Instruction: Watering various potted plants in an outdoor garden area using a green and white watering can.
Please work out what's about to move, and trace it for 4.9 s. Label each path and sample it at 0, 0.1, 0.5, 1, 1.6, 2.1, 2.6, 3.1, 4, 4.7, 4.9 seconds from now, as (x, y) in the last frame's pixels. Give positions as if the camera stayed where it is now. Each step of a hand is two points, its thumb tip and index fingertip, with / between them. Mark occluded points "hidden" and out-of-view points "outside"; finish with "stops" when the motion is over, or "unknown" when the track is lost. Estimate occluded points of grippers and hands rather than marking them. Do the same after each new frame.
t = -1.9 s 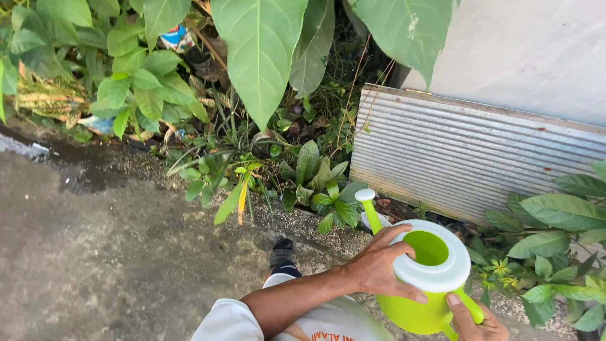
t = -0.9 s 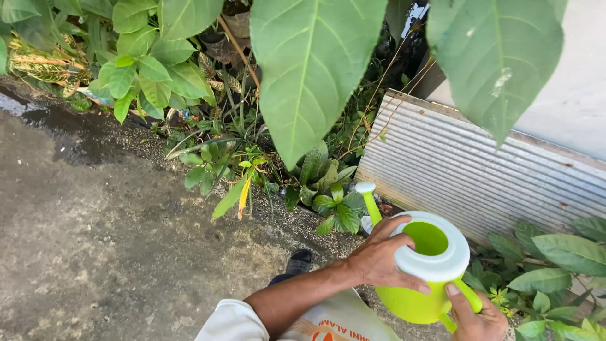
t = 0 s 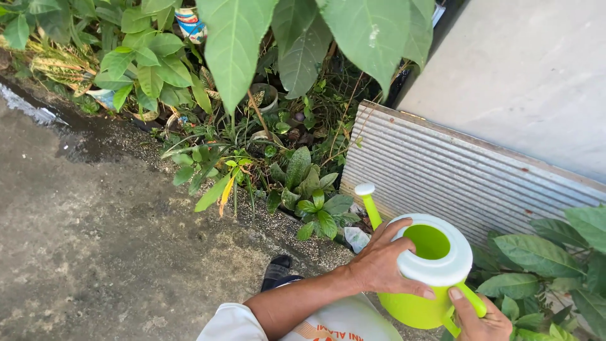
green and white watering can: (425, 272) (419, 265) (391, 234) (393, 231) (428, 272) (413, 255) (386, 227) (400, 239) (421, 263) (386, 225) (390, 225)
left hand: (425, 302)/(408, 254) (418, 291)/(401, 246) (388, 245)/(374, 209) (391, 247)/(378, 209) (432, 303)/(413, 252) (414, 271)/(396, 229) (384, 236)/(371, 201) (402, 262)/(391, 218) (423, 285)/(407, 239) (384, 232)/(373, 189) (391, 240)/(376, 192)
right hand: (454, 295)/(454, 297) (448, 284)/(448, 284) (419, 237)/(420, 238) (425, 241)/(426, 241) (461, 299)/(460, 299) (444, 264)/(443, 264) (414, 228)/(415, 236) (433, 258)/(431, 261) (450, 279)/(449, 280) (413, 228)/(415, 232) (420, 236)/(421, 240)

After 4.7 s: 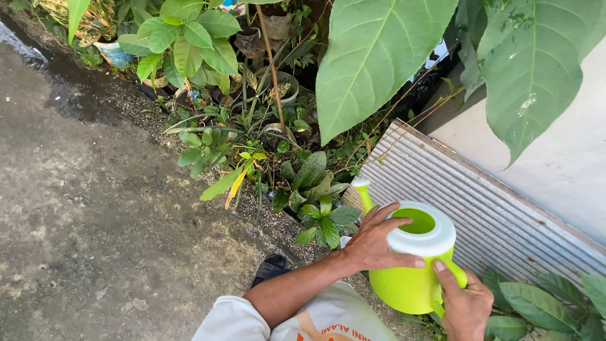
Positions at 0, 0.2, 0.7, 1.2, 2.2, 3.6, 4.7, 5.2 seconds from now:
green and white watering can: (415, 259) (419, 259) (435, 289) (432, 289) (423, 266) (424, 263) (440, 287) (443, 289)
left hand: (418, 269)/(407, 221) (424, 278)/(411, 225) (435, 316)/(438, 249) (434, 310)/(426, 250) (428, 287)/(415, 238) (426, 271)/(412, 233) (450, 316)/(436, 264) (452, 313)/(436, 265)
right hand: (440, 266)/(440, 270) (446, 275)/(445, 278) (457, 315)/(453, 316) (458, 308)/(455, 308) (451, 284)/(450, 285) (451, 271)/(452, 277) (468, 312)/(464, 312) (470, 311)/(468, 312)

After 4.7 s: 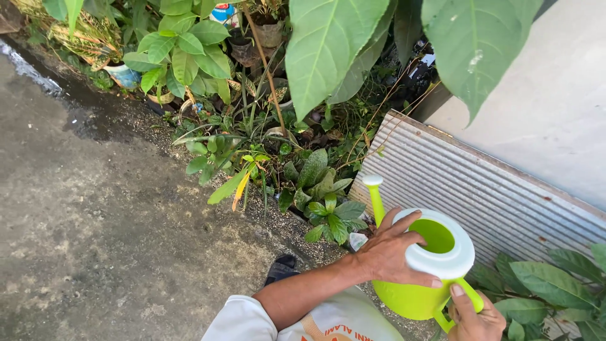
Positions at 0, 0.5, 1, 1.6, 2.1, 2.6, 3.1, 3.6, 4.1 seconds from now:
green and white watering can: (426, 266) (429, 268) (408, 236) (415, 243) (436, 269) (428, 268) (398, 238) (406, 253) (434, 276)
left hand: (432, 290)/(419, 243) (434, 288)/(421, 245) (408, 238)/(398, 207) (420, 258)/(405, 221) (445, 297)/(428, 249) (433, 285)/(416, 245) (397, 241)/(388, 215) (408, 271)/(396, 234) (440, 302)/(422, 257)
right hand: (456, 289)/(454, 290) (459, 287)/(458, 289) (435, 239)/(437, 247) (446, 258)/(442, 262) (466, 294)/(461, 294) (458, 284)/(457, 282) (425, 243)/(425, 246) (437, 276)/(433, 277) (463, 301)/(459, 302)

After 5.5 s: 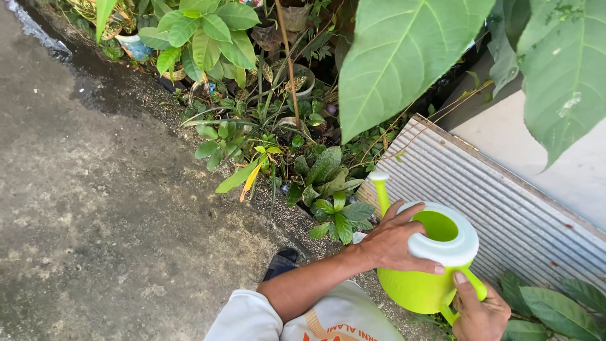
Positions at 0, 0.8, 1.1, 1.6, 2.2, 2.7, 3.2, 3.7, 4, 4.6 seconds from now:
green and white watering can: (431, 259) (423, 264) (406, 242) (385, 199) (396, 244) (386, 276) (356, 261) (345, 222) (346, 217) (357, 248)
left hand: (436, 278)/(421, 241) (430, 287)/(409, 248) (409, 250)/(393, 222) (385, 202)/(376, 181) (394, 269)/(383, 232) (381, 308)/(371, 266) (347, 271)/(345, 239) (340, 216)/(346, 206) (339, 217)/(360, 187) (348, 264)/(346, 226)
right hand: (460, 277)/(459, 276) (450, 280)/(449, 282) (434, 248)/(434, 251) (412, 206)/(412, 213) (423, 269)/(420, 268) (413, 299)/(404, 298) (380, 277)/(378, 286) (371, 229)/(369, 240) (374, 234)/(374, 235) (382, 276)/(379, 277)

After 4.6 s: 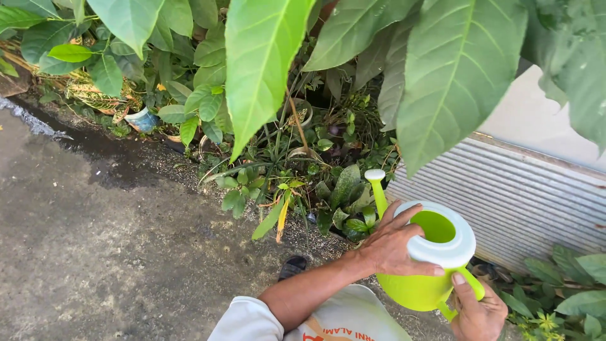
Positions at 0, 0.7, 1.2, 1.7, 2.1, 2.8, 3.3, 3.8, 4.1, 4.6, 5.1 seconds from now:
green and white watering can: (429, 258) (430, 255) (418, 231) (430, 253) (438, 277) (430, 258) (417, 233) (427, 247) (435, 266) (438, 270) (424, 239)
left hand: (435, 278)/(415, 240) (434, 260)/(417, 231) (420, 228)/(403, 207) (437, 271)/(419, 237) (445, 297)/(425, 259) (433, 258)/(424, 225) (419, 232)/(420, 198) (436, 265)/(415, 228) (443, 287)/(422, 246) (442, 284)/(422, 248) (424, 234)/(408, 211)
right hand: (458, 279)/(455, 281) (457, 262)/(456, 270) (446, 231)/(446, 238) (460, 274)/(458, 277) (468, 297)/(466, 290) (457, 258)/(457, 261) (445, 235)/(444, 241) (459, 267)/(457, 266) (465, 287)/(464, 288) (468, 282)/(467, 278) (450, 234)/(449, 240)

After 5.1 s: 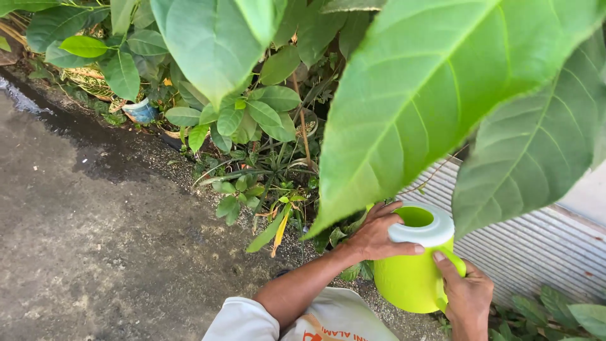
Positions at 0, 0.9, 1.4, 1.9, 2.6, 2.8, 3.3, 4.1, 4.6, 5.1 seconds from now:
green and white watering can: (416, 259) (428, 283) (431, 289) (418, 270) (418, 258) (420, 262) (414, 267) (417, 274) (425, 290) (436, 312)
left hand: (416, 255)/(402, 229) (437, 308)/(417, 268) (438, 311)/(418, 268) (423, 270)/(412, 238) (425, 274)/(409, 235) (429, 281)/(409, 247) (423, 284)/(401, 256) (417, 275)/(401, 247) (431, 301)/(439, 252) (449, 338)/(441, 291)
right hand: (441, 257)/(439, 262) (456, 307)/(454, 317) (459, 310)/(456, 312) (444, 271)/(445, 280) (445, 276)/(444, 286) (448, 279)/(447, 273) (441, 277)/(434, 280) (438, 275)/(435, 274) (444, 307)/(443, 314) (454, 333)/(450, 335)

